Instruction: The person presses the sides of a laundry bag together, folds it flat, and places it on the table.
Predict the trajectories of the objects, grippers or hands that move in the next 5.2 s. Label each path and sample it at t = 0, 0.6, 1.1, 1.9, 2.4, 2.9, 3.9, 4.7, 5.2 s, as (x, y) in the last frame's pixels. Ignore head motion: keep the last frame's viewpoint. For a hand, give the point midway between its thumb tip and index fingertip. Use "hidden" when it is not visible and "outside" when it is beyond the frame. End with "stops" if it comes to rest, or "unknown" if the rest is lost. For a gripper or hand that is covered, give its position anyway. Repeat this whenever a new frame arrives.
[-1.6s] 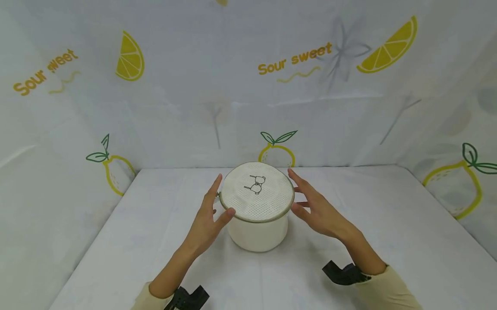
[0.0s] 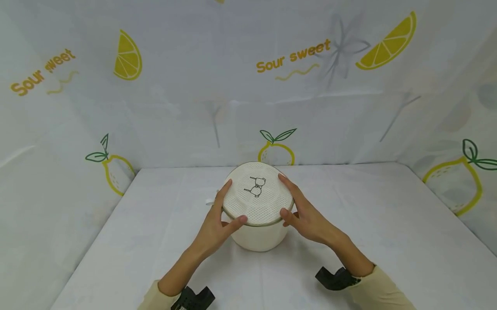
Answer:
white cylindrical mesh laundry bag: (258, 206) (257, 207) (257, 207) (257, 208) (256, 210) (255, 210) (254, 212) (254, 214) (255, 216)
left hand: (244, 199) (245, 199) (247, 203) (248, 206) (250, 214) (251, 216) (248, 216) stops
right hand: (283, 194) (282, 196) (281, 197) (281, 197) (276, 205) (275, 210) stops

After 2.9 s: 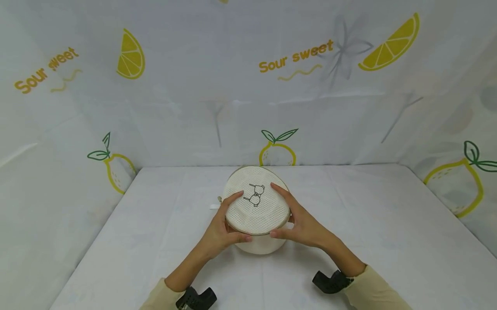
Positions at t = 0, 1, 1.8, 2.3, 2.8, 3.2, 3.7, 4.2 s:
white cylindrical mesh laundry bag: (257, 209) (256, 211) (256, 214) (256, 216) stops

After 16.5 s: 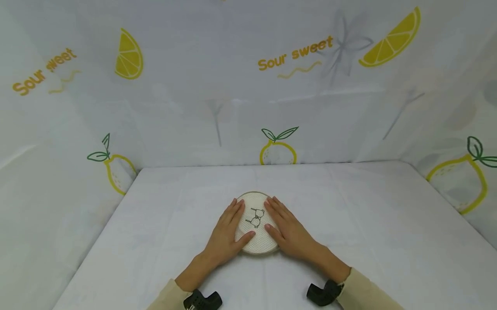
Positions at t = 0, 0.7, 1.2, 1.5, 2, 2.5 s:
right hand: (271, 216) (272, 215) (272, 216) (270, 214) (258, 264) (253, 267)

